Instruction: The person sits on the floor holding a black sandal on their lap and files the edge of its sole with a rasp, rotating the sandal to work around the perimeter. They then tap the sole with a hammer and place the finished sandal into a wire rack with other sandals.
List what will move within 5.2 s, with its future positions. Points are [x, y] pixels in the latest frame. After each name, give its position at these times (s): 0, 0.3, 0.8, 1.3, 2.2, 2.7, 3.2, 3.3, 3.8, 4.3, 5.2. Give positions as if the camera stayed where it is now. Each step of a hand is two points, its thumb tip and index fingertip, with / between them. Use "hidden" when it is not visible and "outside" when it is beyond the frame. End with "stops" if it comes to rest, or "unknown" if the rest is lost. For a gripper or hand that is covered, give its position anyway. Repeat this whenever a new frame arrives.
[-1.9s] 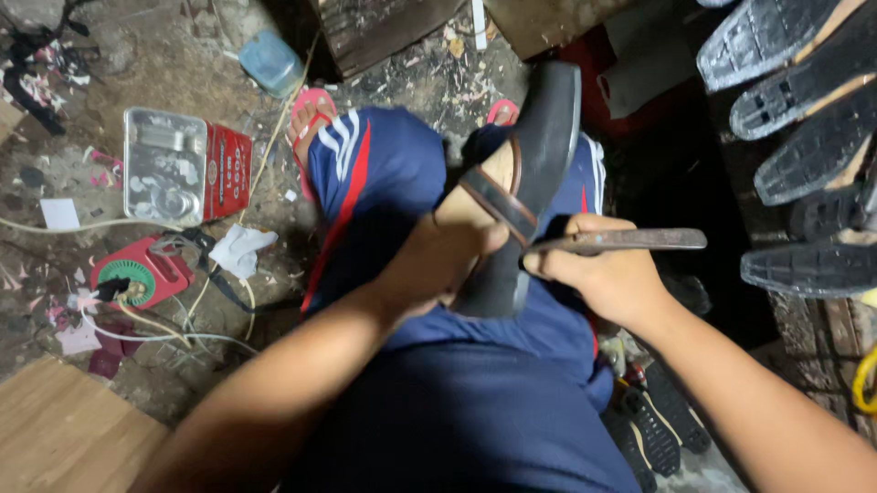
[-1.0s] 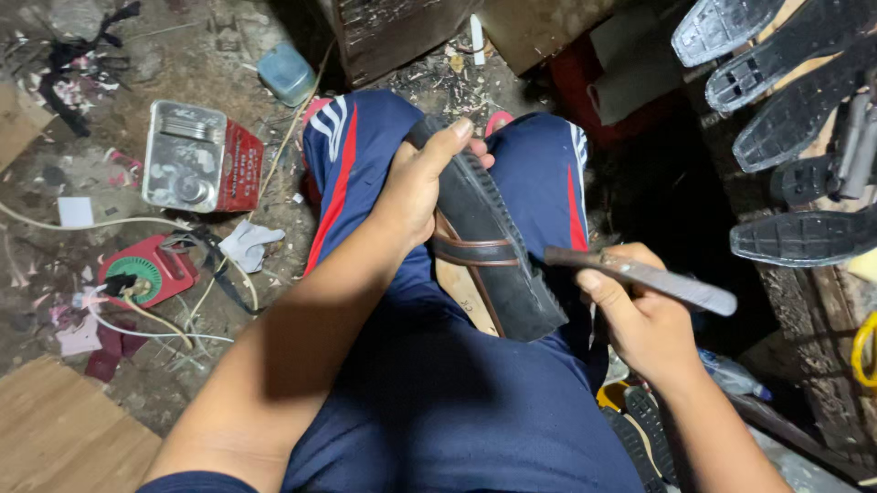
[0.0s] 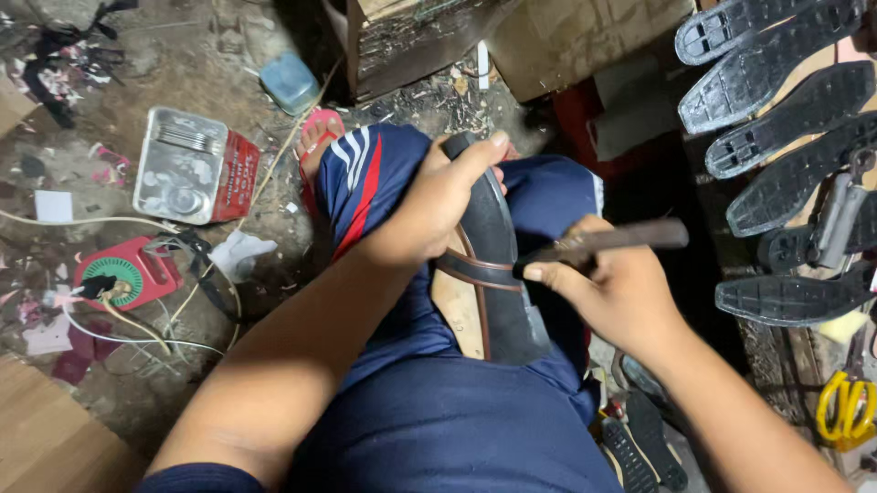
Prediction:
black strapped shoe on a wooden last: [482, 255] [426, 256] [426, 251] [432, 263] [438, 247] [438, 251] [532, 325] [533, 337] [428, 269] [401, 271] [414, 273]
cobbler's hammer with long metal head: [606, 241] [558, 304] [548, 283] [560, 227] [556, 144] [566, 116] [725, 326] [713, 347] [635, 342] [494, 301] [478, 258]
left hand: [504, 135]/[505, 151] [461, 120]/[440, 113] [462, 137]/[441, 120] [473, 154]/[453, 127] [445, 95]/[463, 143] [444, 85]/[474, 121] [558, 364]/[539, 260] [560, 371]/[552, 280] [376, 127]/[377, 131] [377, 142]/[376, 151] [398, 131]/[391, 150]
right hand: [526, 274]/[556, 270] [493, 290]/[536, 289] [465, 273]/[516, 276] [482, 223]/[539, 234] [482, 171]/[527, 176] [498, 160]/[537, 157] [587, 354]/[640, 348] [588, 361]/[646, 353] [594, 348]/[647, 283] [459, 296]/[467, 261] [440, 252]/[446, 218]

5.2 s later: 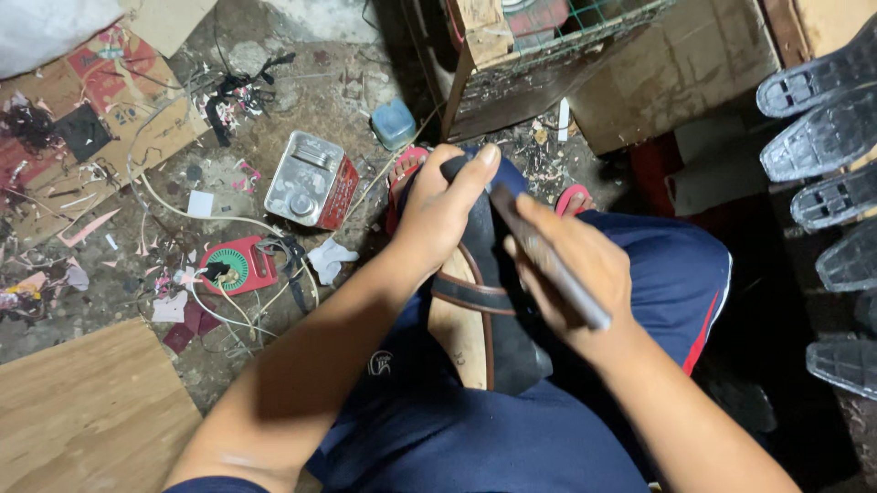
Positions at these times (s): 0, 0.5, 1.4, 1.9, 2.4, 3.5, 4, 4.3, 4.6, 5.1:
black strapped shoe on a wooden last: [484, 281] [491, 281] [542, 317] [529, 307] [515, 290] [473, 278] [472, 280] [483, 285] [479, 286] [440, 243]
cobbler's hammer with long metal head: [548, 260] [555, 229] [647, 252] [638, 274] [613, 259] [552, 304] [565, 321] [579, 238] [549, 256] [596, 290]
left hand: [489, 155]/[479, 172] [487, 147]/[491, 166] [560, 172]/[563, 191] [528, 158]/[546, 185] [494, 134]/[524, 169] [449, 168]/[463, 198] [452, 168]/[468, 194] [467, 169]/[477, 189] [456, 170]/[473, 193] [401, 131]/[409, 132]
right hand: [514, 254]/[525, 219] [521, 234]/[538, 192] [583, 266]/[661, 190] [563, 292]/[633, 218] [558, 268]/[598, 202] [514, 294]/[524, 257] [515, 300]/[524, 260] [533, 250]/[559, 197] [514, 286]/[536, 224] [539, 279]/[549, 235]

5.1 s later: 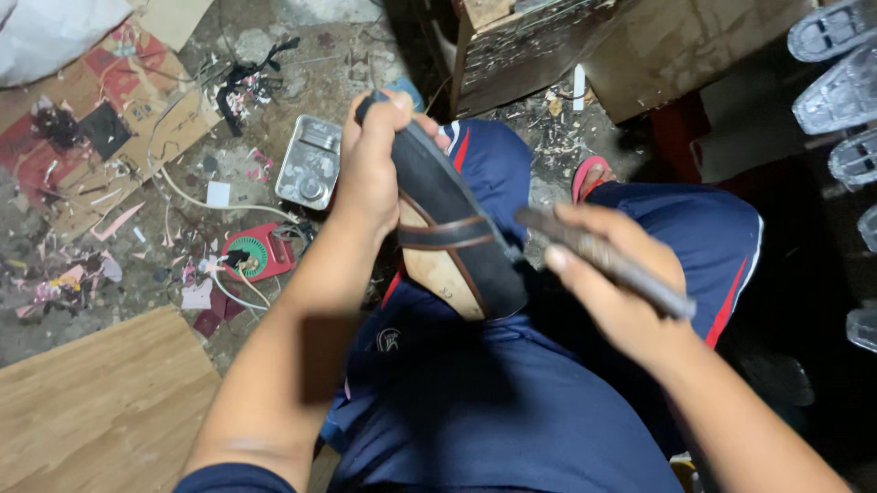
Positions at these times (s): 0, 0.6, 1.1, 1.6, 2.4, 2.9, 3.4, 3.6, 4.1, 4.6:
black strapped shoe on a wooden last: [445, 219] [448, 220] [441, 210] [433, 210] [431, 206] [429, 201] [434, 208] [437, 207] [445, 211] [454, 219]
cobbler's hammer with long metal head: [607, 260] [569, 303] [572, 306] [588, 338] [555, 298] [581, 324] [539, 238] [538, 221] [574, 226] [587, 240]
left hand: [399, 104]/[409, 106] [409, 96]/[411, 106] [390, 93]/[405, 107] [382, 91]/[400, 110] [377, 90]/[400, 108] [378, 85]/[399, 101] [373, 100]/[399, 118] [379, 93]/[392, 106] [390, 99]/[397, 107] [417, 103]/[417, 115]
right hand: [546, 251]/[557, 204] [533, 297]/[538, 257] [530, 291]/[534, 254] [543, 314]/[548, 273] [521, 289]/[531, 252] [539, 304]/[544, 266] [511, 252]/[524, 209] [513, 220]/[538, 200] [529, 264]/[558, 201] [538, 240]/[552, 201]

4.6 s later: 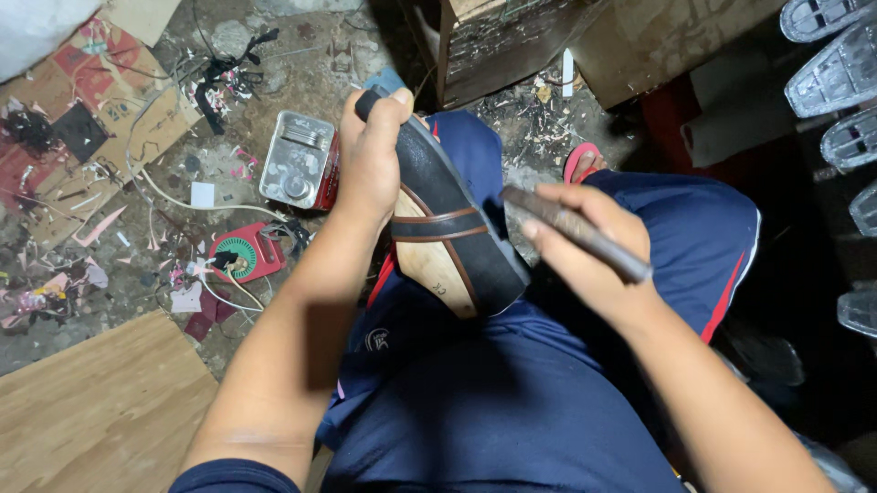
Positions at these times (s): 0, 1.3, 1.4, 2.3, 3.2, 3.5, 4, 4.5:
black strapped shoe on a wooden last: [443, 215] [475, 241] [471, 241] [444, 218] [475, 268] [480, 276] [474, 278] [503, 274]
cobbler's hammer with long metal head: [578, 233] [619, 267] [616, 266] [557, 288] [655, 355] [592, 381] [687, 424] [720, 418]
left hand: [399, 96]/[400, 108] [469, 134]/[474, 130] [471, 132]/[473, 128] [428, 148]/[421, 131] [422, 145]/[429, 140] [440, 156]/[440, 149] [395, 165]/[415, 153] [454, 149]/[472, 160]
right hand: [529, 235]/[542, 194] [582, 280]/[560, 269] [575, 278]/[555, 267] [492, 284]/[511, 262] [593, 341]/[587, 290] [539, 399]/[545, 300] [640, 405]/[626, 335] [661, 390]/[682, 350]

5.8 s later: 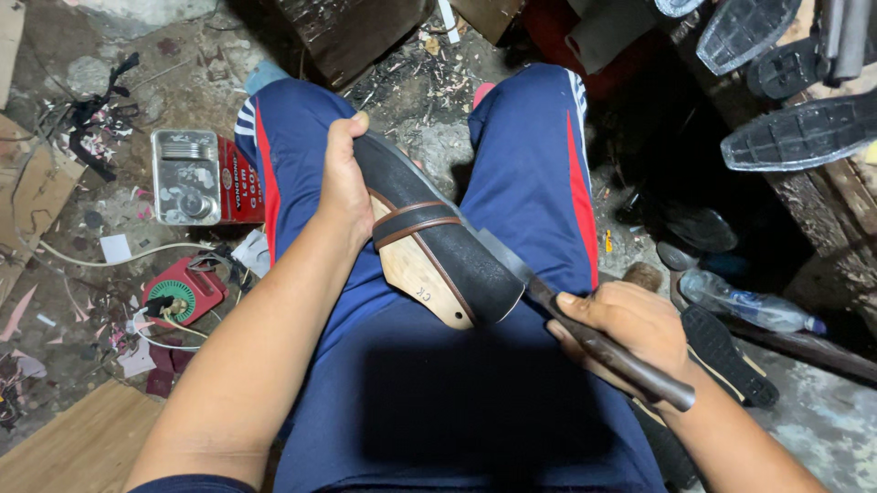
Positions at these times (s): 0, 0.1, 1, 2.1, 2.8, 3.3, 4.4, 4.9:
black strapped shoe on a wooden last: [426, 226] [429, 227] [428, 230] [322, 206] [349, 213] [354, 209] [357, 207] [363, 205]
cobbler's hammer with long metal head: [607, 348] [612, 349] [537, 278] [554, 229] [489, 199] [480, 182] [477, 221] [436, 202]
left hand: [358, 115]/[398, 142] [360, 115]/[399, 146] [364, 118]/[390, 137] [290, 70]/[295, 40] [331, 82]/[341, 96] [344, 79]/[349, 90] [326, 62]/[348, 84] [292, 24]/[348, 54]
right hand: [550, 323]/[559, 299] [552, 324]/[568, 297] [494, 276]/[504, 242] [514, 248]/[508, 187] [453, 229]/[439, 204] [434, 227]/[439, 216] [438, 229]/[445, 217] [391, 190]/[399, 176]

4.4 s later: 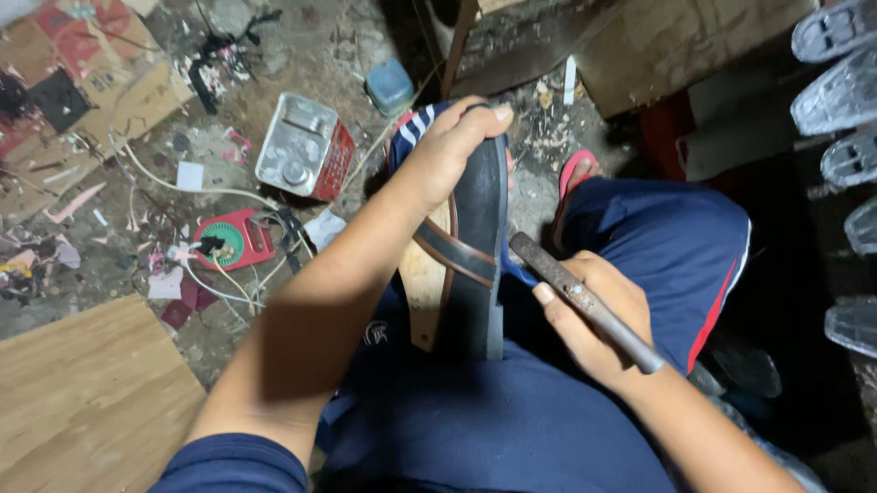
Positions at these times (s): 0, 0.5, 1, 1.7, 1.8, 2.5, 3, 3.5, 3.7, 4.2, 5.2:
black strapped shoe on a wooden last: [465, 241] [470, 241] [484, 257] [579, 257] [580, 263] [587, 264] [594, 277] [590, 272] [609, 290] [507, 268] [598, 311]
cobbler's hammer with long metal head: [585, 303] [556, 272] [642, 302] [734, 413] [697, 414] [683, 397] [682, 401] [715, 296] [688, 239] [584, 243] [724, 341]
left hand: [500, 108]/[502, 130] [488, 68]/[509, 101] [492, 108]/[522, 134] [606, 297]/[629, 208] [599, 297]/[625, 217] [613, 298]/[639, 232] [605, 286]/[642, 234] [606, 297]/[631, 219] [626, 300]/[661, 184] [529, 138]/[538, 165] [604, 375]/[639, 257]
right hand: [544, 294]/[553, 286] [514, 243]/[531, 235] [572, 281]/[588, 274] [644, 377]/[661, 351] [635, 377]/[670, 359] [615, 335]/[663, 340] [617, 323]/[663, 335] [622, 295]/[660, 243] [620, 237]/[656, 202] [534, 252]/[563, 212] [645, 330]/[649, 299]

